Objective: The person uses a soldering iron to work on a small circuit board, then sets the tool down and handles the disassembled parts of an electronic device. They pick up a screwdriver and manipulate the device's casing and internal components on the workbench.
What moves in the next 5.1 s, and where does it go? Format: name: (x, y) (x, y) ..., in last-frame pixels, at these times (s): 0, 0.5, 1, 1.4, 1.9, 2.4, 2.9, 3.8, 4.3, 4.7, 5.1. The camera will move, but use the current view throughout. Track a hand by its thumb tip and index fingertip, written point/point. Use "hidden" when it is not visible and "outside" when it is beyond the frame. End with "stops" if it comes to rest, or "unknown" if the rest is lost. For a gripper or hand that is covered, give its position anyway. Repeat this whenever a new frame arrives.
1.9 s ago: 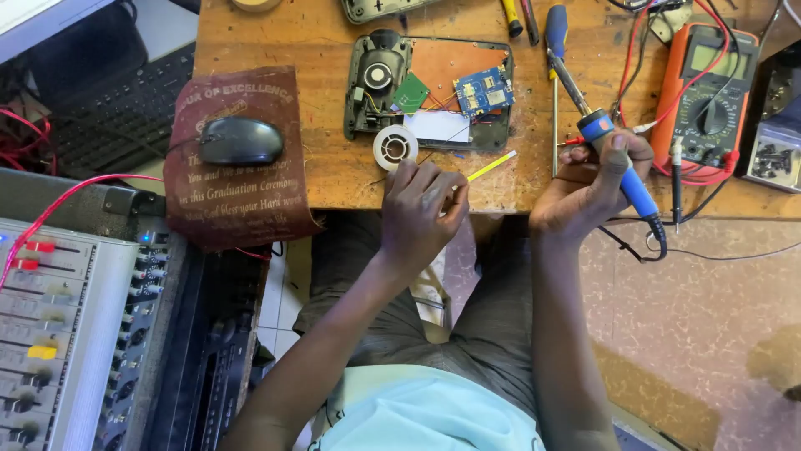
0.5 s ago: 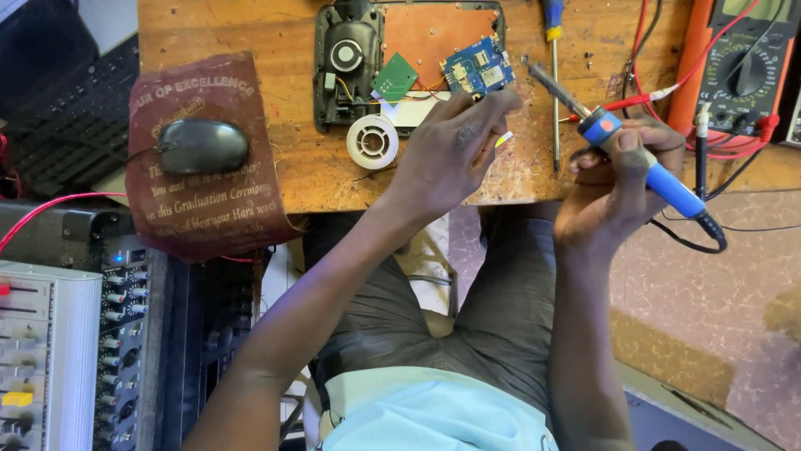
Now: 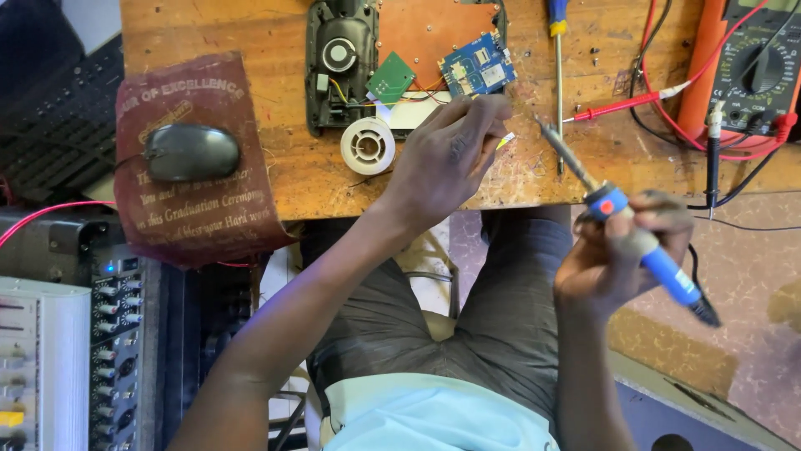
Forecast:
blue soldering iron: (622, 220) (597, 222) (583, 228) (592, 227) (581, 232) (579, 246) (575, 247) (579, 243) (589, 243) stops
left hand: (495, 142)/(502, 117) (497, 133)/(497, 120) (500, 132)/(502, 115) (501, 128)/(500, 125) (502, 132)/(506, 119) (500, 142)/(513, 128) (501, 139)/(514, 127) (499, 140)/(510, 134) (498, 138)/(512, 129) stops
right hand: (624, 216)/(640, 221) (587, 226)/(610, 235) (577, 225)/(598, 247) (592, 229)/(610, 230) (562, 223)/(584, 237) (559, 232)/(580, 255) (555, 233)/(576, 256) (560, 231)/(580, 254) (572, 232)/(593, 255) stops

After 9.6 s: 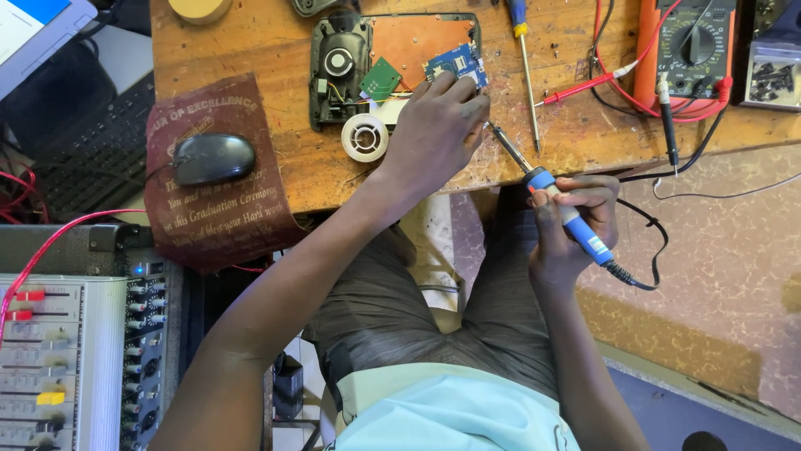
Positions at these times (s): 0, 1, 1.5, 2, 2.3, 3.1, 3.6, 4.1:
blue soldering iron: (551, 194) (550, 195) (553, 196) (559, 194) (560, 194) (566, 187) (568, 159) (565, 160)
left hand: (484, 119)/(477, 114) (483, 119)/(477, 112) (481, 120)/(477, 113) (478, 120)/(478, 113) (482, 119)/(478, 112) (465, 143)/(458, 135) (459, 141)/(449, 141) (455, 141)/(447, 139)
right hand: (544, 189)/(559, 203) (543, 190)/(557, 205) (545, 188)/(560, 205) (552, 188)/(567, 204) (553, 189)/(569, 204) (555, 175)/(575, 194) (562, 147)/(585, 163) (561, 146)/(581, 163)

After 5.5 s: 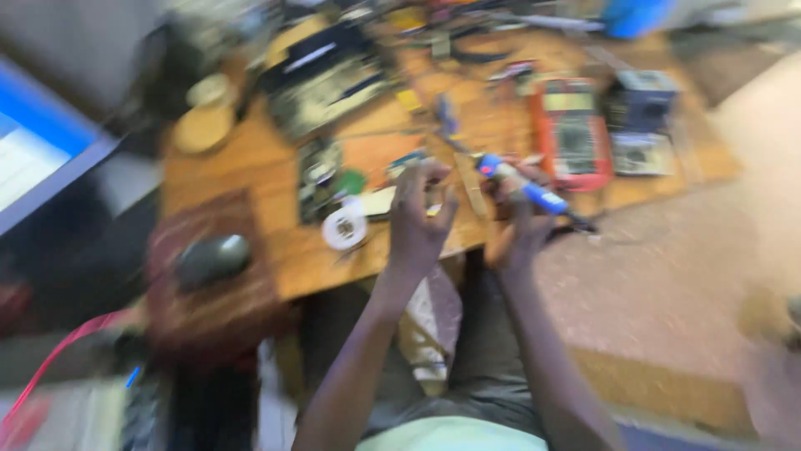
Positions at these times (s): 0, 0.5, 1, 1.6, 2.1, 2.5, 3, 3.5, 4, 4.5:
blue soldering iron: (511, 178) (693, 169) (725, 162) (699, 132) (685, 141) stops
white spool of solder wire: (344, 227) (344, 227) (344, 227) (344, 227) (344, 227) (344, 227) (344, 227) (350, 210) (283, 160) (256, 142)
left hand: (450, 188)/(445, 172) (606, 173)/(609, 157) (644, 115)/(662, 90) (639, 106)/(656, 93) (637, 115)/(655, 93) (643, 116)/(660, 91) (523, 179)/(532, 166) (321, 218)/(309, 197) (310, 221)/(295, 201) (278, 191)/(237, 172)
right hand: (511, 178)/(529, 167) (690, 169)/(711, 180) (717, 158)/(735, 164) (700, 131)/(707, 130) (667, 146)/(645, 152) (668, 155)/(669, 158) (554, 160)/(562, 156) (353, 241)/(333, 190) (269, 187)/(254, 143) (244, 172)/(242, 130)

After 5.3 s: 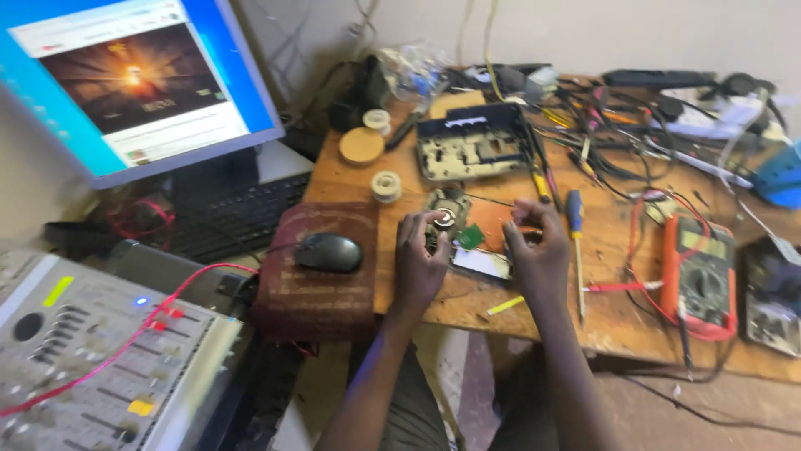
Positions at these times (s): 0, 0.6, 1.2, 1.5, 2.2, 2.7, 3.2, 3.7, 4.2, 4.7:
thin yellow LED strip: (506, 304) (506, 304) (506, 304) (506, 304) (506, 304) (506, 304) (506, 304) (518, 295) (522, 283) (507, 279)
left hand: (444, 240)/(445, 217) (467, 251)/(468, 226) (439, 238)/(438, 205) (430, 232)/(423, 204) (435, 230)/(421, 206) (431, 223)/(415, 202) (448, 271)/(452, 246) (514, 310)/(505, 305) (504, 298)/(502, 293) (480, 278)/(478, 266)
right hand: (505, 226)/(515, 203) (535, 275)/(547, 243) (547, 273)/(545, 223) (542, 273)/(539, 224) (550, 266)/(551, 217) (561, 271)/(563, 234) (541, 300)/(543, 277) (542, 296)/(548, 278) (539, 285)/(542, 268) (532, 275)/(532, 271)

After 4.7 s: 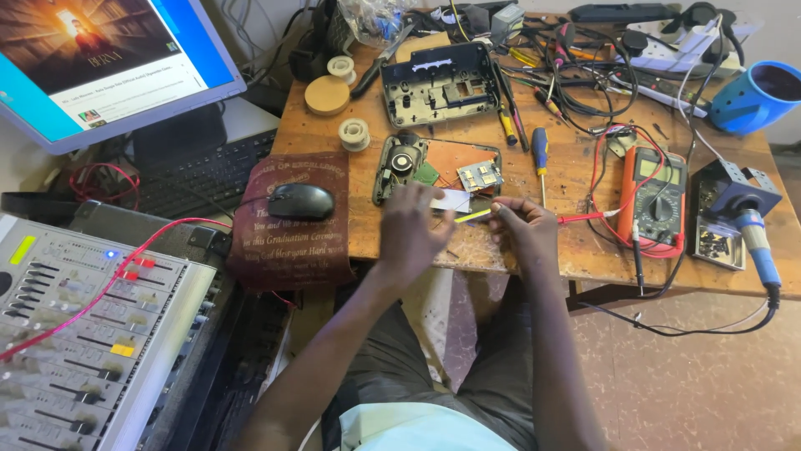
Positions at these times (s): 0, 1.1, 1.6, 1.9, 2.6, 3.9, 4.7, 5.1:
black device casing half with speaker and circuit boards: (438, 175) (438, 175) (438, 175) (438, 175) (439, 175) (432, 171) (412, 140) (397, 126)
thin yellow LED strip: (473, 215) (452, 212) (465, 215) (458, 202) (457, 207) (467, 220) (467, 184) (457, 167)
pink-handled brush: (517, 115) (517, 115) (517, 115) (517, 115) (517, 115) (517, 115) (554, 92) (449, 271)
left hand: (445, 214)/(442, 202) (410, 211)/(407, 173) (443, 215)/(443, 208) (436, 200)/(437, 196) (410, 186)/(375, 160) (370, 170)/(371, 158) (339, 153)/(338, 141) (326, 145)/(325, 132)
right hand: (494, 207)/(495, 204) (473, 210)/(480, 198) (490, 230)/(494, 203) (488, 216)/(490, 195) (502, 204)/(507, 188) (522, 183)/(520, 172) (551, 115)/(561, 124) (464, 297)/(461, 303)

